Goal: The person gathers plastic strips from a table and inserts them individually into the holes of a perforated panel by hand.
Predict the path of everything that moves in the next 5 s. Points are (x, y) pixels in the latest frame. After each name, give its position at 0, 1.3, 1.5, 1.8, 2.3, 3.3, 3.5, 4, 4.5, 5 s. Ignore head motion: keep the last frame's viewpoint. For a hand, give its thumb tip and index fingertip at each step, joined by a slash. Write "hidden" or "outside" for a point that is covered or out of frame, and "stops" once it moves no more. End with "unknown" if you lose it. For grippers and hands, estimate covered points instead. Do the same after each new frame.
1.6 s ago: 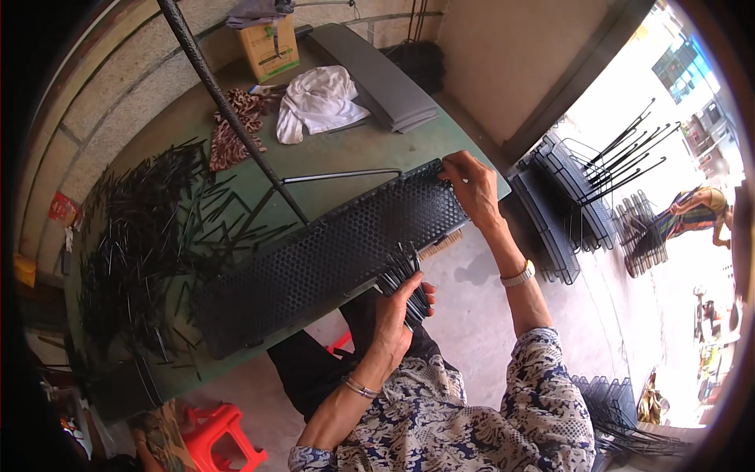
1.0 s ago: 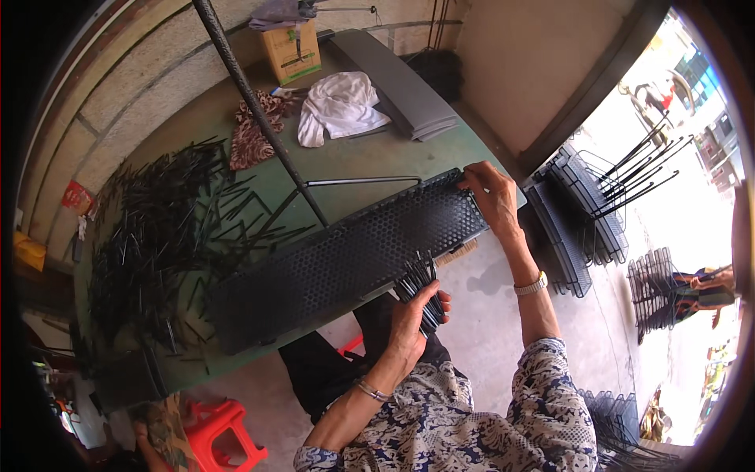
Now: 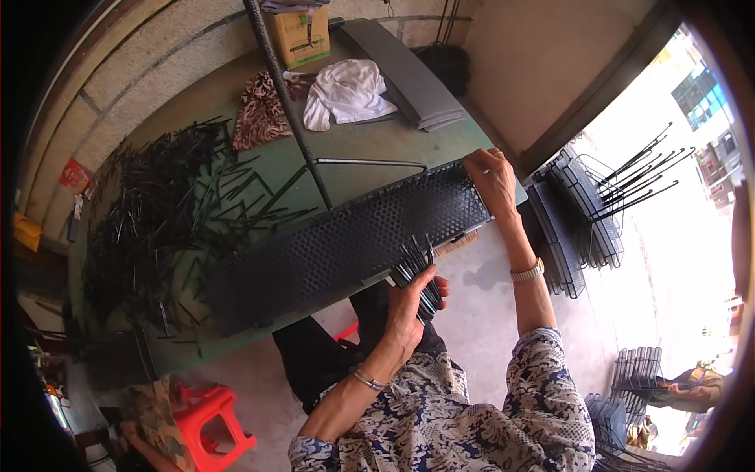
bundle of black plastic strips: (418, 277) (410, 271) (410, 273) (411, 275) (416, 278) (420, 277) (416, 275) (415, 277) (428, 270) (433, 267)
black plastic strip: hidden (428, 251) (429, 252) (460, 181) (457, 180) hidden hidden hidden hidden hidden
right hand: (467, 161)/(469, 159) (433, 234)/(426, 235) (438, 233)/(433, 236) (475, 175)/(472, 172) (470, 170)/(469, 165) (459, 171)/(455, 164) (453, 183)/(452, 171) (430, 252)/(432, 253) (449, 231)/(447, 237) (490, 198)/(481, 199)

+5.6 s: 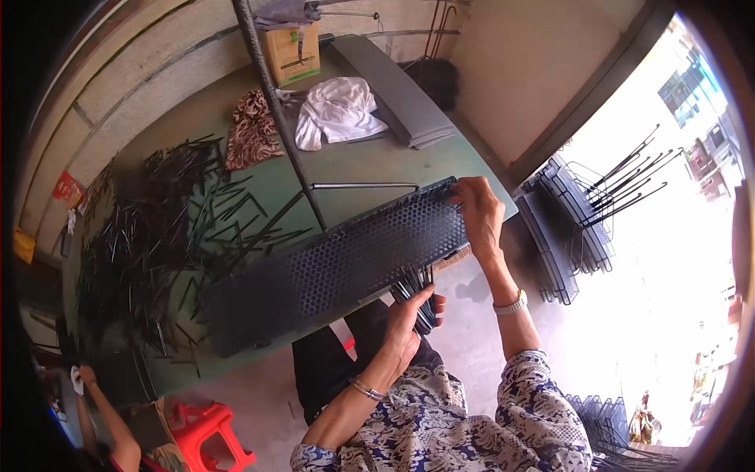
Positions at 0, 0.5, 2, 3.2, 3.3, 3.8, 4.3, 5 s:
bundle of black plastic strips: (416, 295) (410, 291) (414, 291) (412, 288) (413, 285) (421, 274) (414, 277) (418, 280)
left hand: (431, 289)/(433, 290) (424, 281)/(424, 283) (426, 274)/(428, 277) (424, 273)/(425, 276) (426, 271)/(426, 274) (437, 263)/(444, 269) (422, 259)/(430, 262) (428, 267)/(435, 270)
right hand: (467, 186)/(462, 182) (443, 187)/(441, 183) (455, 192)/(454, 183) (444, 193)/(440, 185) (444, 197)/(440, 186) (442, 250)/(442, 253) (428, 245)/(425, 245) (433, 250)/(432, 253)

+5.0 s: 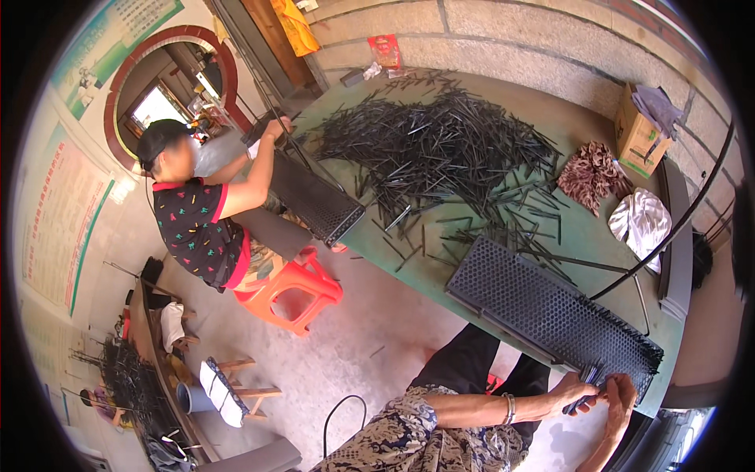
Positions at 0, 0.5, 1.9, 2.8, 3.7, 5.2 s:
bundle of black plastic strips: (584, 387) (575, 387) (567, 398) (571, 402) (583, 398) (585, 394)
black plastic strip: hidden (602, 394) (658, 369) (650, 368) hidden hidden
left hand: (599, 386)/(596, 393) (592, 386)/(589, 392) (581, 398)/(582, 400) (584, 404)/(582, 407) (597, 401)/(594, 403) (596, 404)/(594, 404)
right hand: (612, 380)/(608, 381) (625, 386)/(622, 385) (664, 374)/(666, 371) (657, 366)/(659, 363) (609, 391)/(605, 389) (620, 390)/(614, 396)

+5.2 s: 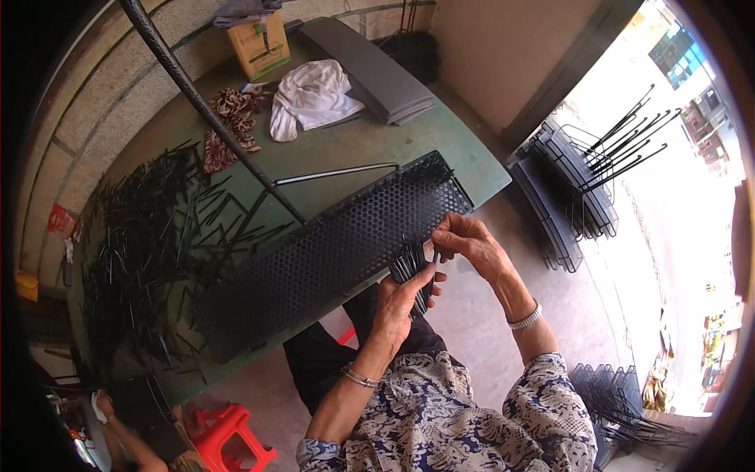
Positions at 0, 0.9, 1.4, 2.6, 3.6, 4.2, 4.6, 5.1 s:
black plastic strip: (435, 254) (432, 255) (464, 186) (449, 181) hidden hidden hidden hidden
black plastic strip: hidden hidden hidden hidden (428, 257) (444, 179) (442, 182) hidden
left hand: (432, 267)/(433, 264) (433, 269)/(433, 266) (414, 262)/(417, 263) (423, 261)/(424, 265) (430, 271)/(431, 270) (418, 264)/(419, 264) stops
right hand: (434, 234)/(439, 241) (438, 234)/(433, 239) (482, 179)/(479, 175) (459, 174)/(455, 169) (432, 237)/(425, 241) (455, 164)/(454, 162) (452, 164)/(451, 162) (436, 168)/(435, 164)

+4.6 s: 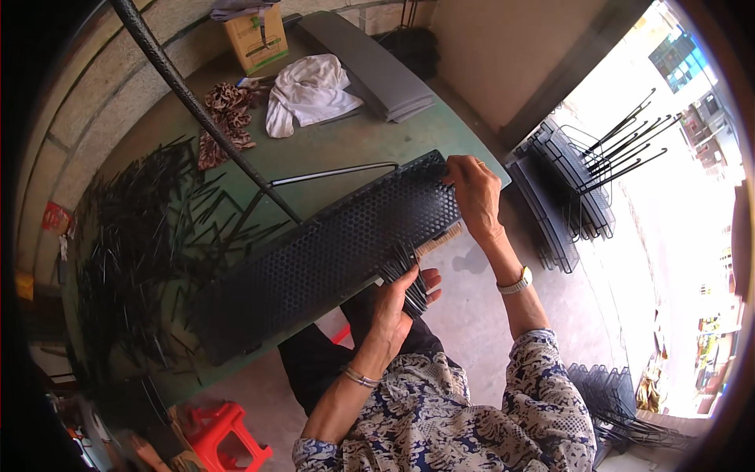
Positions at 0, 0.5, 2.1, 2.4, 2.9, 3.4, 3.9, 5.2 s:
black plastic strip: hidden hidden hidden (423, 261) (442, 229) (452, 179) (446, 184) hidden
right hand: (454, 164)/(452, 162) (436, 168)/(435, 164) (426, 247)/(418, 237) (427, 244)/(423, 248) (455, 213)/(450, 214) (471, 172)/(468, 170) (451, 174)/(448, 169) (476, 178)/(478, 175)

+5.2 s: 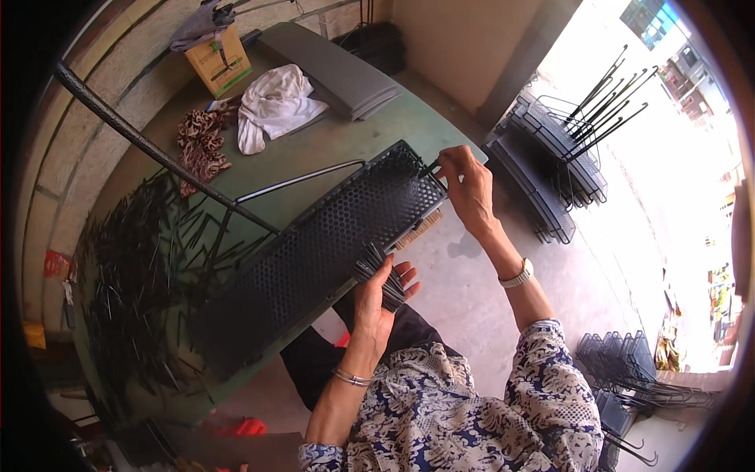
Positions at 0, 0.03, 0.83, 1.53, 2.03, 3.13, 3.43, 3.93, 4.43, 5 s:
bundle of black plastic strips: (380, 275) (380, 275) (386, 273) (390, 272) (386, 276) (397, 271) (394, 270) (391, 265) (393, 273) (393, 272)
black plastic strip: hidden hidden hidden hidden hidden hidden hidden (414, 254) (412, 164) (406, 166)
left hand: (388, 259)/(393, 256) (388, 259)/(393, 256) (398, 261)/(400, 260) (406, 260)/(403, 262) (397, 259)/(399, 258) (412, 256)/(410, 257) (417, 260)/(415, 258) (411, 252)/(414, 253) (402, 255)/(406, 254) (403, 254)/(410, 249)
right hand: (444, 161)/(446, 158) (443, 161)/(445, 158) (439, 157)/(441, 153) (424, 170)/(422, 159) (432, 210)/(431, 208) (411, 235)/(407, 234) (416, 242)/(411, 243) (420, 235)/(415, 236) (422, 159)/(420, 153) (414, 155)/(414, 150)

